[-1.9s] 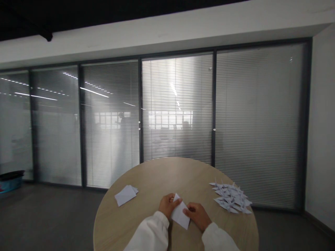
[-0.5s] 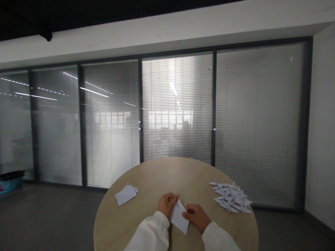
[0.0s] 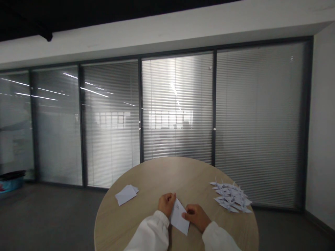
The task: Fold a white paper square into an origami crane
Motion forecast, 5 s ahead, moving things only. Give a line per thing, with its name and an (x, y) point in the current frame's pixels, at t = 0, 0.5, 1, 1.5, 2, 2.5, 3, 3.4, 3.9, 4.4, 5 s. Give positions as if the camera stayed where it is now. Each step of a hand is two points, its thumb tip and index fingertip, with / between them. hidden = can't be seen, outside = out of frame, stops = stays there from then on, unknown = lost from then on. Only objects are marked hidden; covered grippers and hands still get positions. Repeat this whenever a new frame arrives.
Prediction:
white origami paper: (180, 217) (181, 216) (181, 216) (181, 216) (183, 217) (181, 213) (181, 216) (180, 215) (180, 215) (184, 210) (188, 211)
left hand: (177, 192)/(171, 203) (184, 201)/(177, 205) (184, 203)/(178, 204) (185, 206)/(180, 205) (185, 207)/(181, 205) (184, 204)/(179, 203) (184, 205)/(179, 202) (182, 199)/(179, 202) (179, 194)/(179, 203) (179, 192)/(179, 203) (183, 198)/(184, 203)
right hand: (183, 215)/(187, 219) (183, 213)/(187, 218) (183, 212)/(186, 218) (184, 209)/(186, 214) (185, 208)/(188, 213) (185, 207)/(188, 212) (184, 208)/(187, 213) (185, 208)/(186, 213) (185, 208)/(185, 213) (189, 202)/(190, 205) (192, 197)/(192, 202)

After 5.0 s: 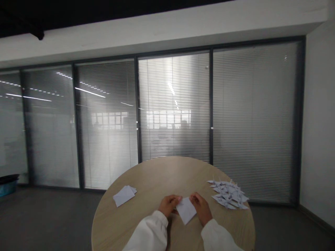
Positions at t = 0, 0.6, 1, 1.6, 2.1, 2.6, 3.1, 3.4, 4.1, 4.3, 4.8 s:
white origami paper: (186, 210) (185, 215) (184, 217) (177, 199) (179, 199) (182, 204) (182, 203) (183, 203) stops
left hand: (181, 198)/(182, 202) (184, 204)/(181, 212) (185, 205)/(181, 215) (176, 194)/(177, 202) (180, 200)/(181, 204) (183, 202)/(187, 207) (185, 207)/(186, 211) (185, 206)/(186, 212) (186, 210)/(185, 210) (181, 201)/(178, 201) (176, 193)/(176, 195)
right hand: (190, 197)/(190, 201) (187, 198)/(187, 203) (186, 200)/(186, 203) (185, 207)/(181, 204) (184, 205)/(184, 206) (186, 202)/(187, 204) (186, 203)/(188, 202) (187, 203)/(190, 200) (188, 200)/(190, 191) (188, 200)/(190, 192) (185, 204)/(187, 199)

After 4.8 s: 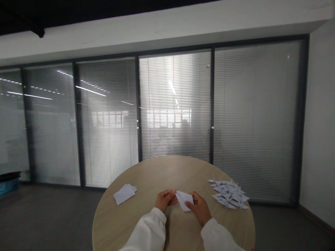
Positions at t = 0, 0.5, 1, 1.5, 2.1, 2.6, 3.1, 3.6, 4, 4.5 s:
left hand: (176, 191)/(176, 194) (176, 192)/(176, 193) (174, 190)/(175, 194) (174, 191)/(173, 190) (177, 192)/(177, 194) (177, 191)/(175, 200) (175, 189)/(174, 199) (180, 193)/(180, 199) (181, 194)/(181, 200) (183, 196)/(181, 203)

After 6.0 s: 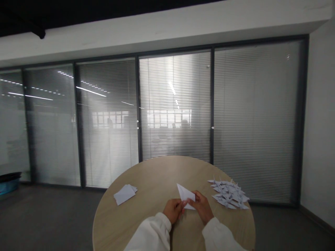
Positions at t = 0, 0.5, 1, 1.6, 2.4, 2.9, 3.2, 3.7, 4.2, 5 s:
white origami paper: (187, 196) (187, 196) (187, 196) (187, 199) (185, 202) (184, 203) (184, 204) (183, 204) (186, 200) (182, 202)
left hand: (186, 200)/(184, 214) (187, 203)/(184, 215) (187, 202)/(186, 212) (185, 198)/(185, 209) (181, 194)/(180, 205) (179, 192)/(178, 202) (177, 190)/(176, 202) (174, 188)/(173, 200) (177, 190)/(178, 199) (179, 194)/(178, 188)
right hand: (187, 199)/(189, 197) (189, 199)/(189, 196) (188, 199)/(189, 197) (187, 202)/(188, 199) (186, 205)/(186, 201) (185, 206)/(186, 203) (185, 206)/(186, 203) (184, 207)/(186, 203) (187, 203)/(187, 199) (188, 199)/(188, 202)

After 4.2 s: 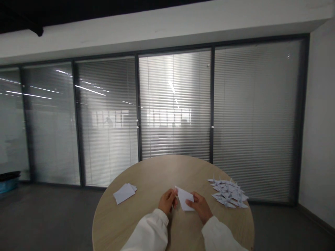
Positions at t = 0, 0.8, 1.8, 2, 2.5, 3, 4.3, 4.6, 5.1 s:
white origami paper: (185, 199) (182, 201) (183, 195) (182, 196) (185, 206) (182, 202) (183, 204) (183, 204) (178, 207)
left hand: (176, 189)/(177, 198) (178, 193)/(177, 187) (180, 196)/(180, 189) (177, 192)/(180, 192) (181, 197)/(180, 201) (179, 194)/(179, 198) (179, 193)/(180, 196) (178, 192)/(180, 197) (174, 191)/(178, 197)

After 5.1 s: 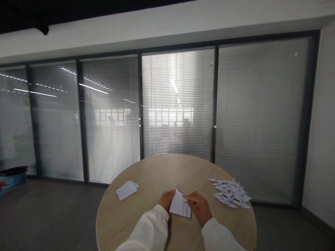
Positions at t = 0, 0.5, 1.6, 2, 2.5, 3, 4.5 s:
left hand: (175, 189)/(180, 195) (175, 189)/(179, 194) (183, 195)/(182, 193) (182, 193)/(182, 195) (181, 191)/(181, 195) (180, 190)/(181, 194) (184, 194)/(178, 200)
right hand: (187, 199)/(183, 198) (186, 204)/(180, 202) (185, 201)/(185, 206) (184, 202)/(185, 206) stops

